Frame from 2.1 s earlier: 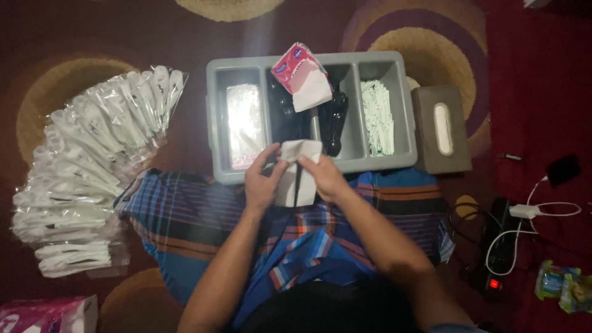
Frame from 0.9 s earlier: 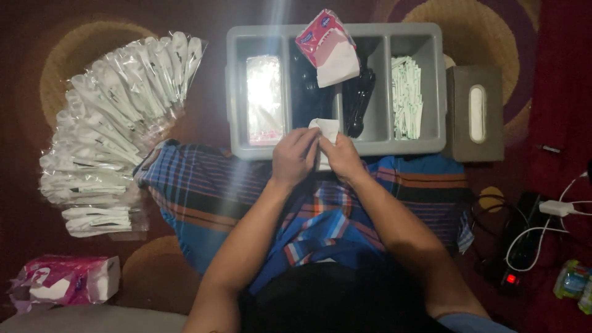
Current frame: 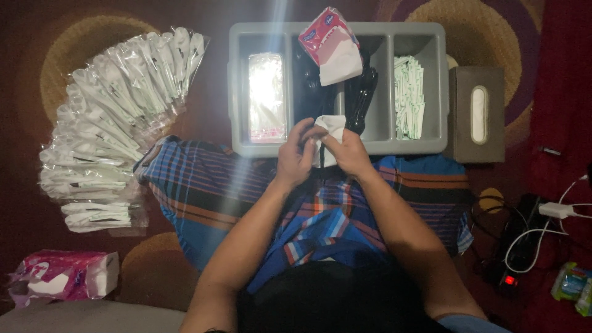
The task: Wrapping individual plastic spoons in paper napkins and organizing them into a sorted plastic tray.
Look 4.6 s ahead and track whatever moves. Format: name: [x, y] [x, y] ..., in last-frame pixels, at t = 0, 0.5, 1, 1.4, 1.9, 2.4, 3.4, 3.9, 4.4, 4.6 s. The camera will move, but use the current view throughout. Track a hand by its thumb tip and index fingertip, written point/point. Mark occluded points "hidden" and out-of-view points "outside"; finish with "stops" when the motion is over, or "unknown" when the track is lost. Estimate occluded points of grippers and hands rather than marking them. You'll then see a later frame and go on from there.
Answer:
black plastic spoon in white napkin: [327, 141] [318, 149] [319, 147] [319, 147] [316, 145] [314, 141] [305, 140] stops
left hand: [312, 140]/[311, 119] [316, 135]/[315, 130] [315, 133]/[314, 125] [317, 135]/[316, 127] [308, 129]/[312, 132] [306, 127]/[308, 127] [296, 122]/[298, 122] [300, 122]/[302, 122] [294, 118]/[294, 117] [291, 119]/[293, 118]
right hand: [322, 136]/[322, 141] [315, 150]/[319, 157] [318, 146]/[318, 154] [318, 144]/[318, 152] [314, 147]/[313, 139] [328, 142]/[319, 114] [307, 161]/[303, 130] [307, 160]/[304, 132] [322, 144]/[321, 136] [321, 145]/[320, 138]

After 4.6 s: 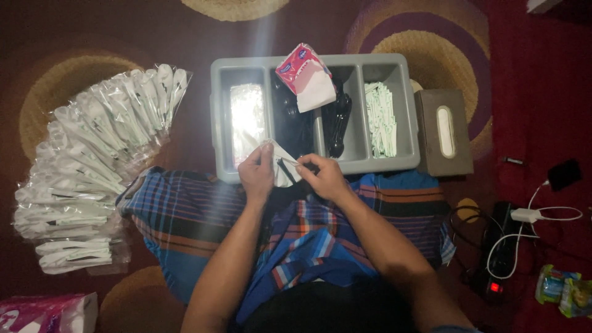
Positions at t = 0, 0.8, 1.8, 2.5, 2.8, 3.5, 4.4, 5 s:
black plastic spoon in white napkin: [282, 165] [271, 156] [269, 159] [265, 158] [266, 159] [270, 160] [282, 165] [285, 165]
left hand: [269, 147]/[271, 146] [246, 138]/[249, 143] [250, 144]/[246, 133] [249, 131]/[253, 132] [248, 131]/[253, 135] [257, 132]/[261, 138] [277, 141]/[279, 141] [280, 143]/[282, 141]
right hand: [300, 169]/[298, 163] [301, 173]/[300, 167] [298, 178]/[297, 175] [294, 177]/[297, 177] [295, 181]/[297, 179] [293, 184]/[291, 154] [294, 199]/[282, 151] [296, 198]/[288, 148]

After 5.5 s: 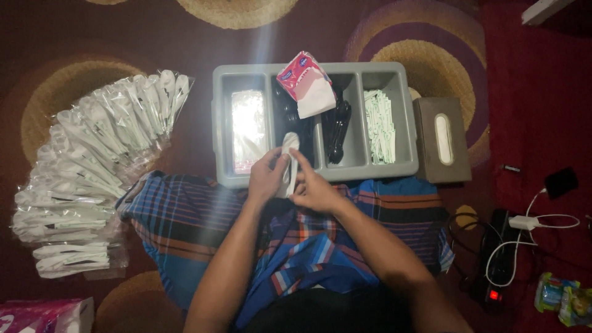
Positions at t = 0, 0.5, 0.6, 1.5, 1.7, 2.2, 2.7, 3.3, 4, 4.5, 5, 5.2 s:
black plastic spoon in white napkin: [290, 165] [318, 141] [320, 141] [318, 142] [319, 142] stops
left hand: [285, 158]/[283, 152] [299, 171]/[296, 159] [296, 169]/[295, 161] [296, 165]/[293, 156] [295, 165]/[295, 162] [303, 173]/[303, 171] [299, 169]/[300, 169] [300, 170]/[298, 173] [300, 172]/[297, 176] stops
right hand: [294, 199]/[294, 150] [306, 173]/[330, 127] [307, 172]/[333, 128] [304, 174]/[330, 129] [304, 173]/[330, 129] [306, 172]/[334, 130] [306, 168]/[338, 128] [306, 169]/[337, 129] [305, 171]/[335, 129] [307, 171]/[332, 130] [306, 165]/[332, 131] [307, 163]/[334, 130]

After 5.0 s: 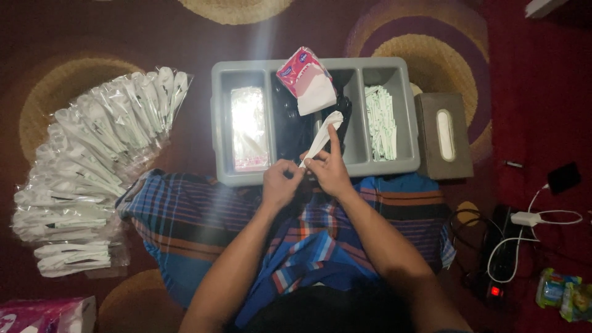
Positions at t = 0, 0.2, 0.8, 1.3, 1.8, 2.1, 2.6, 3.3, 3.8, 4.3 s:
left hand: [301, 170]/[297, 176] [303, 171]/[298, 174] [301, 168]/[304, 166] [300, 167]/[304, 164] [299, 168]/[305, 163] [302, 167]/[305, 163] [303, 171]/[301, 165] stops

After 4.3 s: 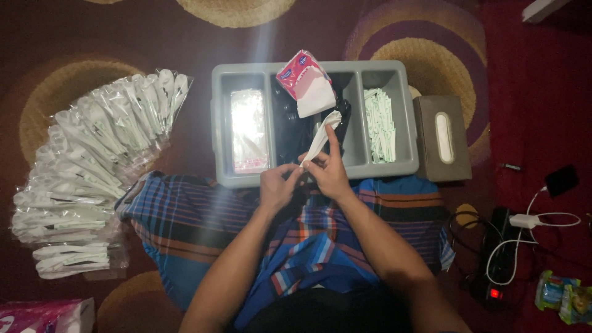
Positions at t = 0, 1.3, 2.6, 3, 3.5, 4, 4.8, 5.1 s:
black plastic spoon in white napkin: [320, 138] [321, 138] [321, 139] [321, 137] [414, 117] [468, 123] [459, 125] [460, 125]
left hand: [301, 171]/[300, 170] [299, 169]/[299, 169] [299, 170]/[300, 171] [296, 167]/[297, 171] [300, 167]/[301, 168] [391, 136]/[390, 137] [386, 130]/[382, 130] [384, 128]/[379, 129]
right hand: [305, 165]/[332, 128] [305, 165]/[330, 126] [305, 165]/[331, 126] [306, 164]/[332, 127] [393, 131]/[433, 118] [443, 129]/[490, 126] [439, 131]/[480, 124] [439, 131]/[482, 125]

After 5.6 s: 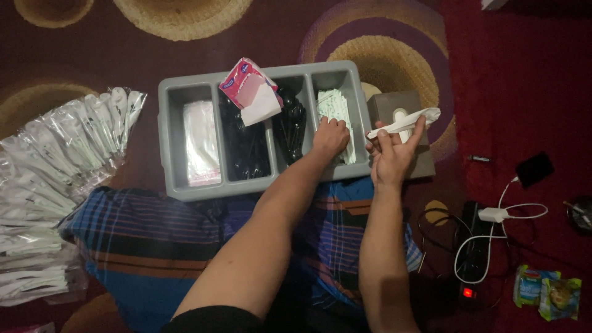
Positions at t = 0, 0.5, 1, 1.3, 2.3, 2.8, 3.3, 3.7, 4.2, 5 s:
black plastic spoon in white napkin: [403, 123] [401, 124] [400, 123] [400, 122] [273, 147] [250, 158] stops
paper-wrapped toothpick: hidden hidden hidden hidden [228, 189] [242, 184] [241, 187] hidden hidden hidden
left hand: [344, 133]/[340, 133] [342, 128]/[340, 132] [343, 128]/[343, 129] [341, 126]/[343, 124] [226, 179]/[226, 167] [235, 172]/[233, 164] [240, 175]/[238, 167] [239, 175]/[239, 166] [241, 180]/[246, 176] [247, 182]/[241, 169]
right hand: [383, 132]/[424, 121] [380, 132]/[422, 121] [380, 132]/[421, 121] [371, 133]/[412, 116] [262, 178]/[285, 133] [240, 192]/[254, 148] [242, 194]/[250, 151] [246, 195]/[248, 151] stops

